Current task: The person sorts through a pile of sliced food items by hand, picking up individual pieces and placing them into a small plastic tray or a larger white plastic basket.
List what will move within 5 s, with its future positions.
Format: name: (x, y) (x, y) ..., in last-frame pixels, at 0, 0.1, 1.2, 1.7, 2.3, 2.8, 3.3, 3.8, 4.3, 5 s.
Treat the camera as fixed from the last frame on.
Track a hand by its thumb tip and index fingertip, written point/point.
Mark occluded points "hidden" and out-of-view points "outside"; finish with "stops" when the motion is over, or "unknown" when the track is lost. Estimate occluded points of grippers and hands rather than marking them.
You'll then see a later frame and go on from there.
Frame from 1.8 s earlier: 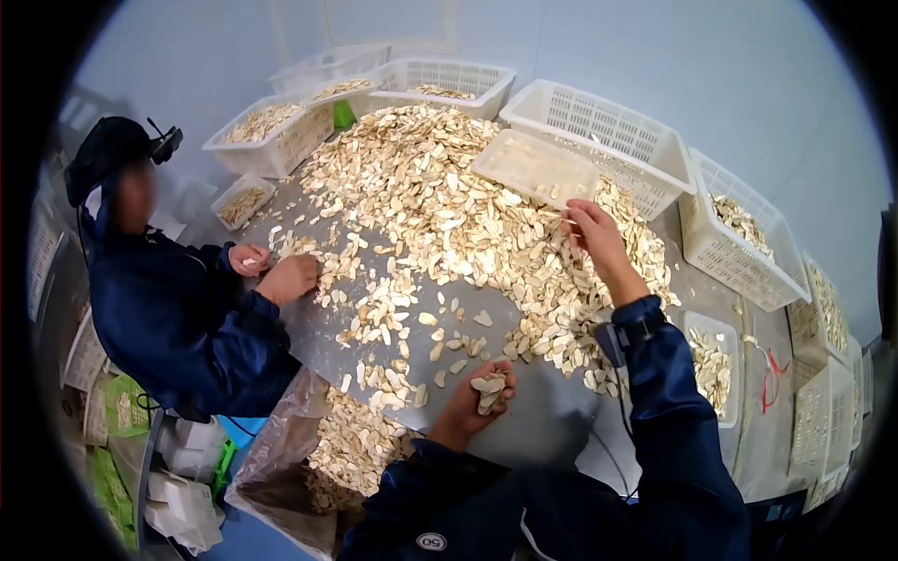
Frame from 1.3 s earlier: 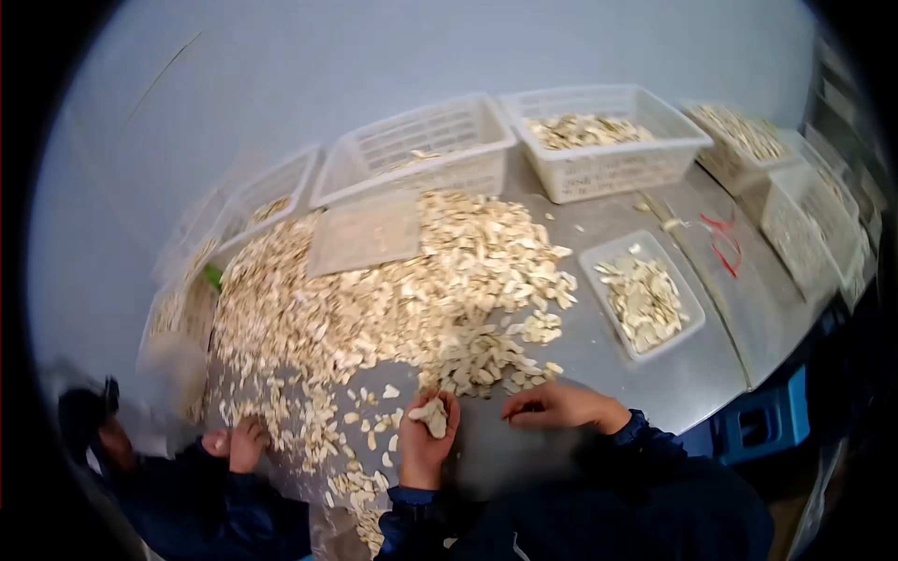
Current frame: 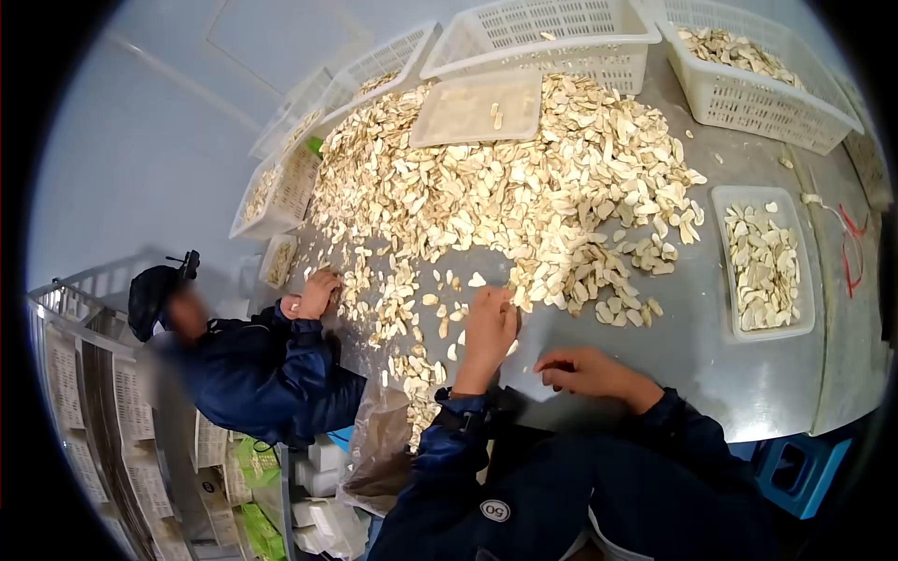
oval cream slice: hidden hidden hidden hidden hidden hidden hidden (499, 302) (542, 327) hidden
left hand: (507, 305)/(508, 297) (493, 305)/(495, 297) (496, 315)/(492, 303) (497, 316)/(494, 306) (494, 323)/(489, 318) (511, 315)/(505, 299) (512, 289)/(515, 281) (504, 309)/(504, 297) (541, 335)/(547, 343) (495, 311)/(486, 305)
right hand: (547, 377)/(539, 374) (548, 371)/(538, 368) (548, 363)/(538, 362) (554, 352)/(543, 351) (568, 324)/(565, 339) (565, 330)/(560, 334) (564, 331)/(561, 334) (567, 330)/(562, 332) (563, 327)/(556, 331) (575, 316)/(574, 328)

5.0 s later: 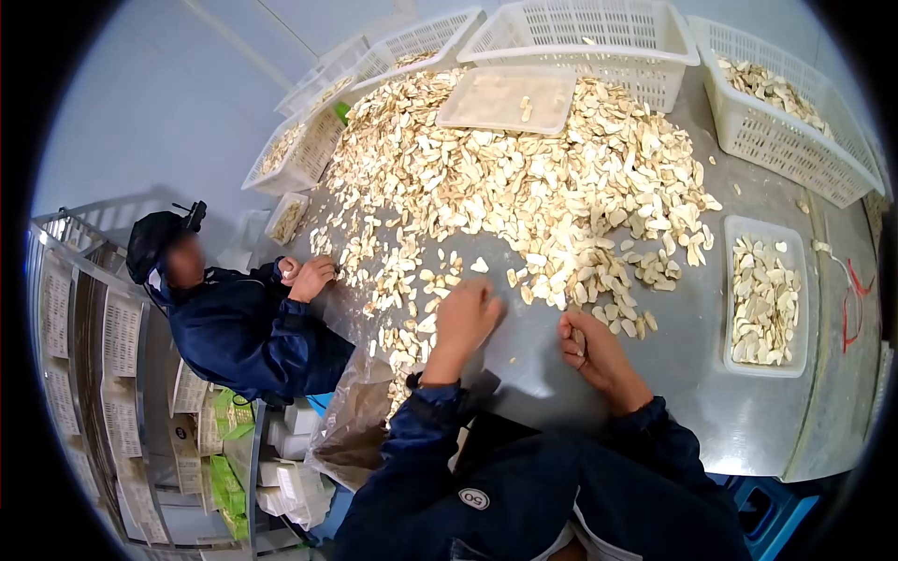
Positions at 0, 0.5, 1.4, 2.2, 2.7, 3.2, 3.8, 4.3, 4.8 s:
small bunch of pale dried slices: (577, 341) (578, 338) (577, 339) (578, 338) (585, 338) (587, 337) (583, 337) (589, 341) (595, 331)
left hand: (493, 297)/(486, 290) (536, 292)/(534, 290) (528, 249)/(531, 231) (531, 278)/(528, 273) (505, 288)/(505, 279) (530, 283)/(527, 268) (551, 276)/(547, 256) (541, 282)/(547, 273) (502, 297)/(497, 284)
right hand: (571, 315)/(568, 326) (571, 310)/(564, 311) (574, 313)/(567, 317) (575, 308)/(561, 315) (579, 309)/(568, 316) (578, 313)/(570, 319) (577, 307)/(564, 309) (577, 309)/(569, 312) (591, 302)/(582, 308)

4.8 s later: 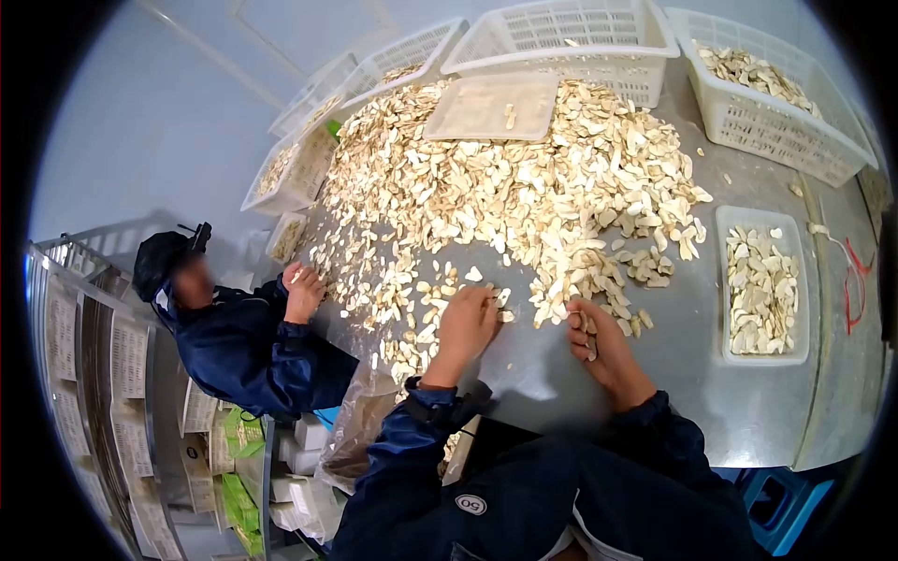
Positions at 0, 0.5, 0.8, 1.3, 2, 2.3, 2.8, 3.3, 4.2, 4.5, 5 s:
small bunch of pale dried slices: (588, 332) (584, 334) (578, 331) (567, 333) (575, 331) (576, 331) (587, 323) (606, 318) (574, 337) stops
long cream slice: hidden (523, 306) (539, 317) (546, 319) (542, 327) (544, 324) (518, 326) hidden hidden hidden hidden
left hand: (496, 304)/(490, 292) (521, 315)/(518, 309) (535, 320)/(535, 310) (542, 328)/(541, 311) (546, 334)/(543, 313) (539, 327)/(538, 313) (520, 329)/(518, 320) (565, 311)/(559, 295) (544, 302)/(542, 291) (540, 289)/(539, 281) (544, 299)/(542, 298)
right hand: (582, 303)/(573, 310) (580, 307)/(569, 311) (553, 328)/(552, 323) (548, 337)/(559, 328) (553, 329)/(553, 328) (554, 327)/(557, 324) (566, 318)/(565, 315) (608, 290)/(603, 296) (570, 312)/(557, 318) (583, 306)/(568, 308) (570, 316)/(564, 316)

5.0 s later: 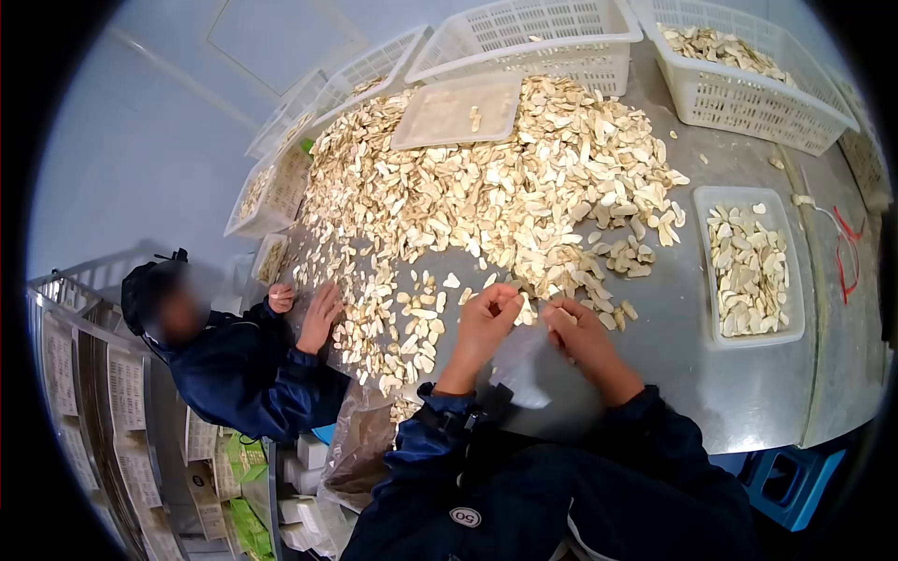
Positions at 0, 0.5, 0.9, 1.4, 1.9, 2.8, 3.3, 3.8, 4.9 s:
small bunch of pale dried slices: (557, 331) (550, 334) (550, 334) hidden hidden (576, 320) (574, 324) (568, 334) hidden
narrow cream slice: (522, 296) (533, 320) (528, 315) (542, 319) (536, 322) hidden hidden hidden hidden
left hand: (520, 300)/(519, 299) (528, 307)/(529, 304) (522, 304)/(522, 301) (531, 325)/(534, 318) (534, 335)/(537, 321) (482, 336)/(476, 322) (511, 301)/(509, 288) (514, 304)/(516, 300) (494, 313)/(497, 298)
right hand: (548, 315)/(542, 315) (532, 336)/(541, 319) (529, 339)/(541, 322) (545, 314)/(543, 317) (540, 318)/(537, 318) (573, 297)/(568, 302) (568, 300)/(561, 305) (555, 307)/(548, 314) (627, 278)/(632, 258)

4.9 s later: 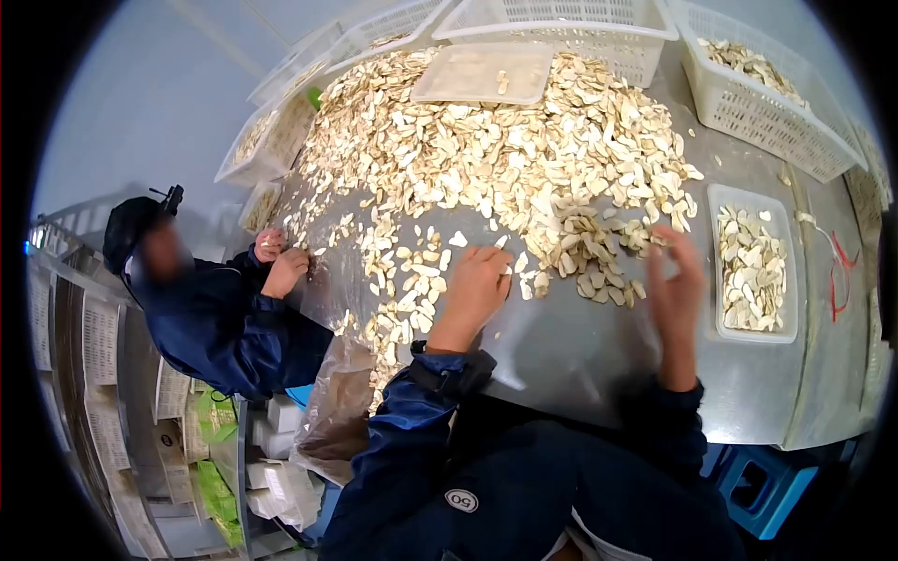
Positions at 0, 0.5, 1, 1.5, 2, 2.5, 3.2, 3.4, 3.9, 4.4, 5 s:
left hand: (506, 274)/(511, 258) (497, 258)/(502, 256) (519, 313)/(523, 301) (525, 308)/(526, 296) (493, 284)/(492, 271) (492, 289)/(494, 275) (506, 285)/(508, 277) (490, 279)/(493, 263) (550, 347)/(554, 341) (532, 355)/(536, 337) (509, 378)/(521, 365)
right hand: (652, 249)/(658, 231) (550, 282)/(531, 284) (564, 282)/(553, 285) (557, 287)/(546, 289) (556, 285)/(543, 287) (552, 289)/(542, 289) (550, 292)/(540, 291) (552, 291)/(540, 290) (556, 286)/(545, 286) (553, 290)/(544, 290) (550, 291)/(540, 291)

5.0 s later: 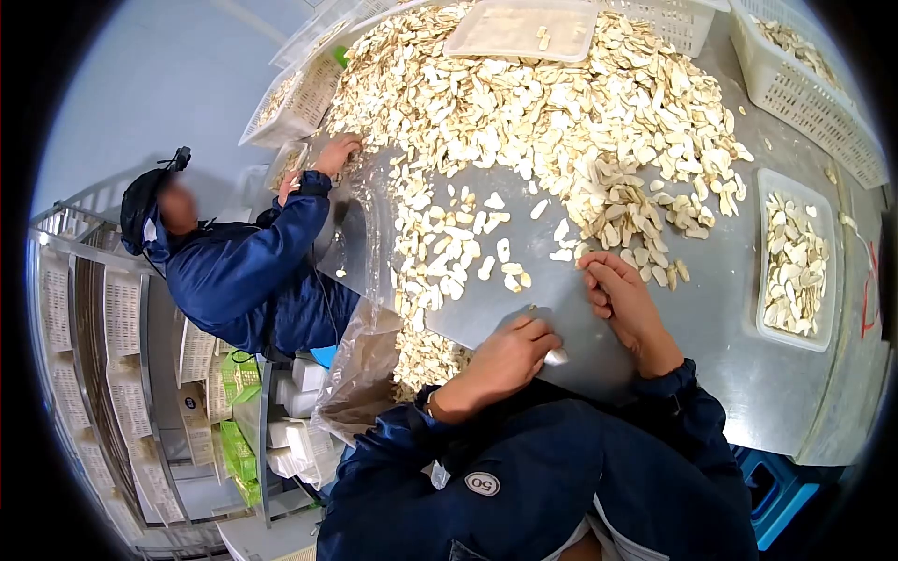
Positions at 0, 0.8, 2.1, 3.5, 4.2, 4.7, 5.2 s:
broad white slice: hidden hidden hidden hidden (545, 243) (509, 248) (509, 248)
left hand: (542, 356)/(556, 344) (560, 367)/(571, 353) (456, 235)/(452, 221) (550, 250)/(551, 242) (544, 254)/(543, 237) (558, 287)/(569, 270) (559, 279)/(558, 270)
right hand: (593, 266)/(582, 265) (592, 268)/(581, 267) (595, 264)/(585, 264) (604, 260)/(590, 255) (604, 258)/(594, 256) (611, 251)/(601, 256) (588, 273)/(579, 267)

